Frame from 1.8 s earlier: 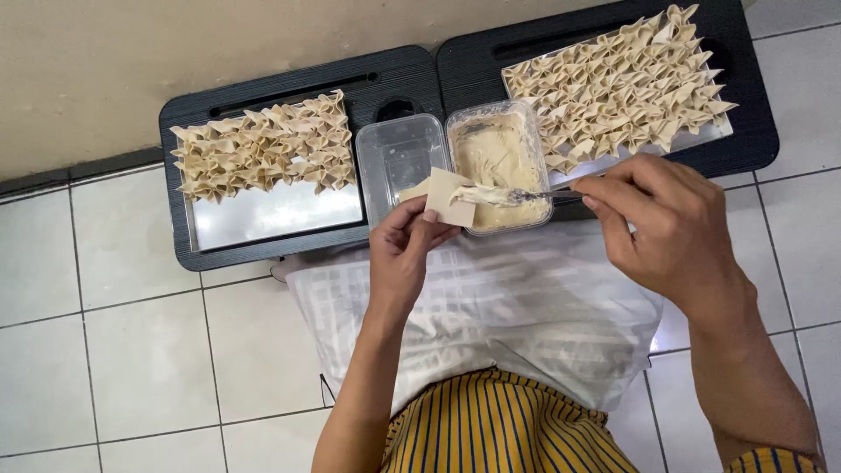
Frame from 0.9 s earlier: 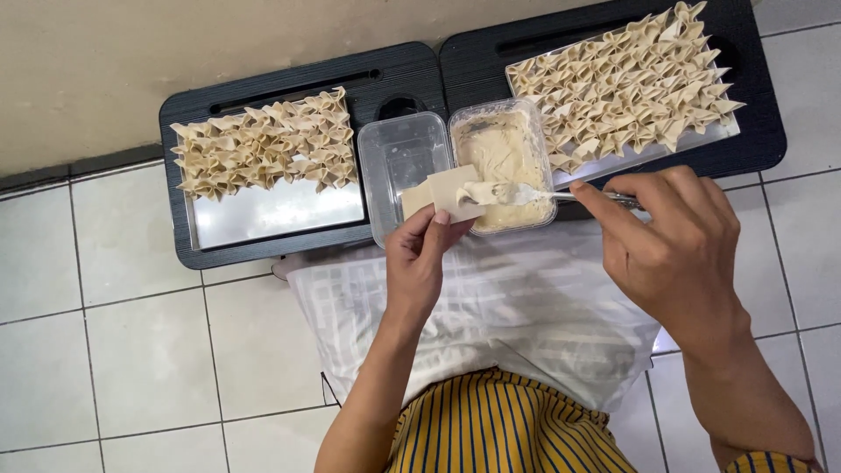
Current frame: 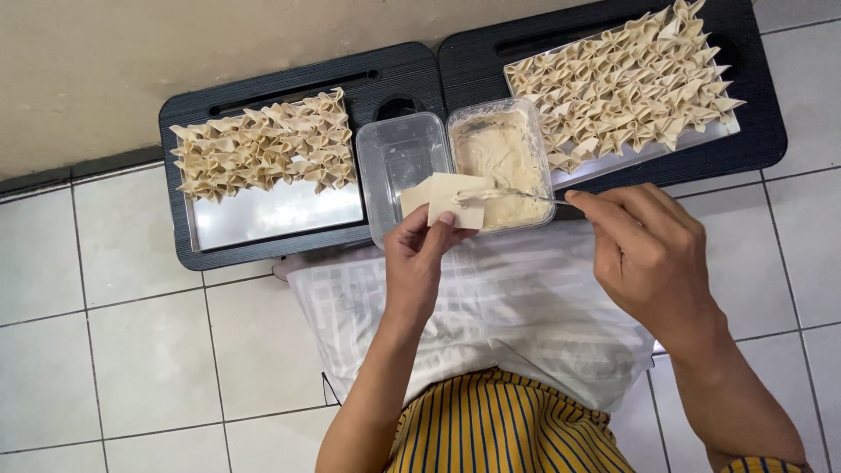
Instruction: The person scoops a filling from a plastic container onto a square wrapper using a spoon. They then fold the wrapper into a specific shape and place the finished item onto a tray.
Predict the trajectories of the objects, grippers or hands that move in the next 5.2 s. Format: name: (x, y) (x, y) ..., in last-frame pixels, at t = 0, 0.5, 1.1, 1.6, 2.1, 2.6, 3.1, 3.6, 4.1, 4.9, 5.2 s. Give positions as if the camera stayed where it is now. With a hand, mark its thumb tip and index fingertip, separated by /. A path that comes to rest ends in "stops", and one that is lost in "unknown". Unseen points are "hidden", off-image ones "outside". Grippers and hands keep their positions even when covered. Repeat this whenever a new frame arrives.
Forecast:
square dough wrapper: (456, 201) (452, 205) (448, 205) (441, 203) (451, 214) (447, 205) (439, 202) (429, 198) (437, 201) (429, 205) (434, 209)
metal spoon: (555, 201) (551, 193) (550, 212) (549, 199) (557, 203) (552, 210) (543, 219) (542, 204) (539, 209) (564, 180) (546, 177)
left hand: (450, 217)/(464, 211) (439, 216)/(461, 207) (433, 210)/(462, 210) (429, 216)/(454, 228) (437, 225)/(452, 216) (433, 227)/(444, 206) (419, 214)/(444, 220) (406, 208)/(430, 212) (417, 207)/(440, 206) (406, 214)/(430, 207) (413, 219)/(428, 205)
right hand: (607, 214)/(575, 195) (606, 208)/(567, 185) (601, 219)/(574, 207) (615, 200)/(588, 189) (613, 200)/(599, 196) (605, 209)/(588, 196) (612, 229)/(569, 214) (621, 215)/(589, 198) (610, 212)/(576, 202) (589, 170)/(579, 162) (562, 165)/(551, 167)

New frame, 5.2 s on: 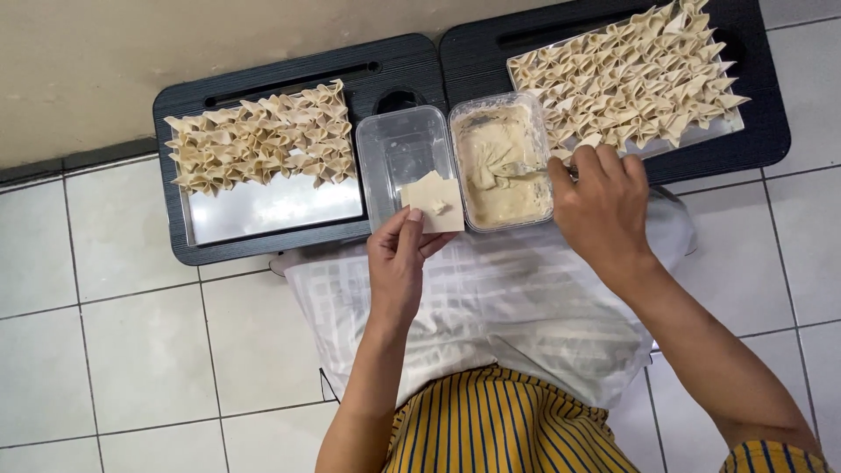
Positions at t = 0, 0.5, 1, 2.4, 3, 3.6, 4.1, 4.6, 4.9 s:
metal spoon: (548, 172) (549, 168) (572, 156) (535, 190) (539, 195) (538, 202) (533, 208) (537, 199) (541, 195)
left hand: (413, 215)/(429, 200) (414, 213)/(430, 199) (417, 213)/(442, 208) (413, 211)/(437, 205) (422, 211)/(441, 204) (415, 207)/(448, 211) (416, 207)/(441, 223) stops
right hand: (564, 161)/(553, 162) (568, 171)/(571, 168) (597, 159)/(597, 153) (587, 192)/(562, 185) (577, 198)/(561, 182) (582, 188)/(563, 197) (575, 214)/(555, 204) (585, 200)/(567, 190) (603, 201)/(572, 185)

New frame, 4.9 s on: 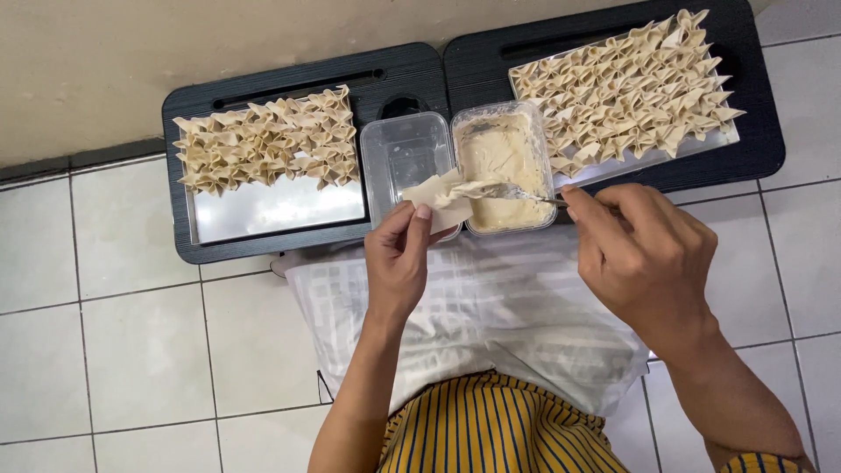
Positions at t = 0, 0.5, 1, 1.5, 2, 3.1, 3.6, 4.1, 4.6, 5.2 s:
metal spoon: (544, 200) (535, 204) (542, 203) (541, 213) (539, 202) (522, 203) (532, 193) (533, 198) (536, 206) (542, 194)
left hand: (425, 209)/(440, 227) (424, 209)/(441, 221) (418, 213)/(431, 193) (425, 215)/(448, 209) (416, 208)/(445, 229) (417, 214)/(442, 206) (418, 219)/(432, 213) (408, 206)/(442, 211) (426, 208)/(437, 241) (423, 224)/(443, 216)
right hand: (605, 206)/(574, 190) (598, 218)/(562, 197) (603, 212)/(566, 185) (593, 221)/(563, 208) (600, 222)/(556, 195) (575, 230)/(529, 197) (597, 211)/(550, 180) (603, 210)/(559, 185) (589, 217)/(558, 199) (609, 201)/(576, 182)

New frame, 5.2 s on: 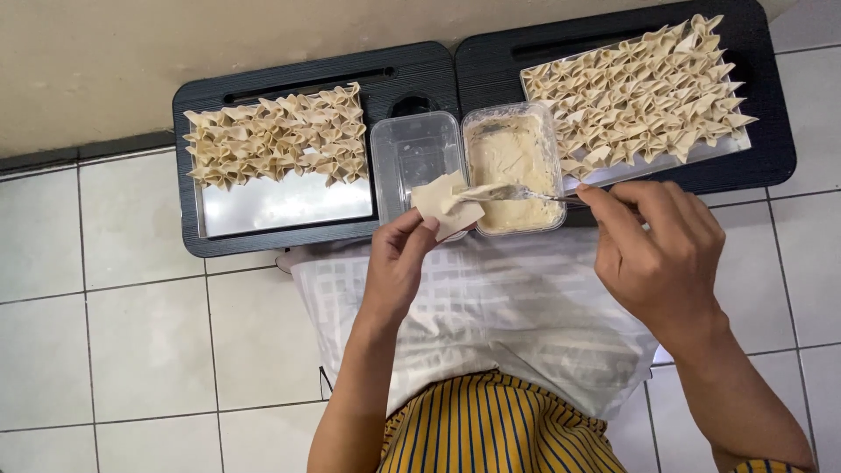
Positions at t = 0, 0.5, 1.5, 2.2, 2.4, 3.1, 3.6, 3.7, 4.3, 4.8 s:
metal spoon: (552, 197) (552, 211) (549, 218) (560, 207) (556, 208) (559, 214) (560, 213) (560, 214) (552, 216) (554, 209)
left hand: (432, 224)/(452, 217) (427, 214)/(447, 239) (428, 211)/(451, 209) (440, 215)/(451, 241) (437, 214)/(453, 234) (415, 211)/(455, 206) (429, 214)/(444, 195) (436, 219)/(447, 196) stops
right hand: (620, 206)/(588, 185) (607, 219)/(581, 201) (599, 219)/(582, 213) (622, 212)/(597, 202) (618, 222)/(588, 204) (616, 223)/(584, 207) (618, 220)/(589, 209) (616, 221)/(589, 211) (624, 227)/(586, 215) (634, 214)/(596, 201)

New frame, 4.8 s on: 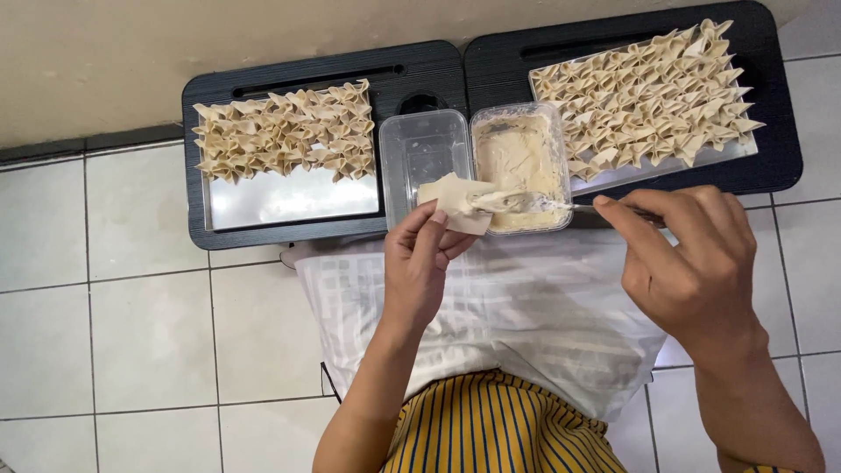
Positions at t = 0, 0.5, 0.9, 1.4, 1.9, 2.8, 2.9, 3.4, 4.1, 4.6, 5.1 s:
square dough wrapper: (463, 205) (466, 206) (460, 205) (453, 215) (465, 229) (484, 229) (484, 222) (484, 233) (487, 235) (491, 234) (497, 228)
metal spoon: (570, 208) (578, 199) (586, 198) (563, 194) (547, 211) (547, 211) (547, 211) hidden hidden hidden hidden
left hand: (440, 217)/(458, 198) (442, 211)/(464, 203) (436, 208)/(458, 198) (423, 211)/(443, 196) (439, 212)/(462, 200) (462, 222)/(480, 194) (485, 255)/(487, 191) (492, 249)/(496, 218) (496, 248)/(505, 229) (492, 246)/(503, 229) (492, 241)/(488, 200)
right hand: (643, 216)/(607, 203) (660, 202)/(623, 193) (682, 203)/(646, 191) (594, 196)/(581, 191) (521, 256)/(522, 237) (505, 243)/(502, 239) (510, 234)/(508, 233) (510, 234)/(510, 236) (510, 224)/(509, 233) (515, 219)/(514, 228) (509, 220)/(507, 205)

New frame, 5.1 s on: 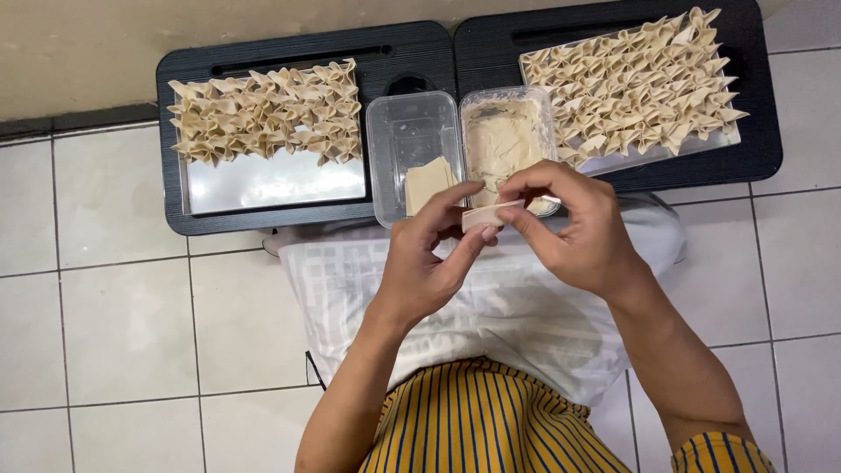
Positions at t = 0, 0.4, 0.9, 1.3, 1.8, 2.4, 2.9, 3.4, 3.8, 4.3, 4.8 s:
square dough wrapper: (490, 215) (491, 216) (491, 227) (491, 223) (492, 220) (486, 212) (484, 202) (484, 206) (487, 205) (482, 206) (476, 202)
left hand: (486, 229)/(481, 186) (467, 231)/(469, 213) (483, 230)/(460, 232) (483, 228)/(483, 226) (487, 235)/(488, 225) (480, 224)/(481, 218) (470, 215)/(470, 213) (464, 216)/(471, 216) (467, 214)/(474, 215) (461, 213)/(470, 214) (462, 209)/(469, 212)
right hand: (502, 207)/(501, 192) (502, 210)/(506, 187) (500, 221)/(497, 202) (498, 224)/(497, 202) (500, 219)/(497, 199) (502, 209)/(497, 189) (495, 210)/(509, 205) (502, 211)/(509, 205) (503, 210)/(507, 196) (509, 207)/(504, 209) (500, 202)/(500, 209)

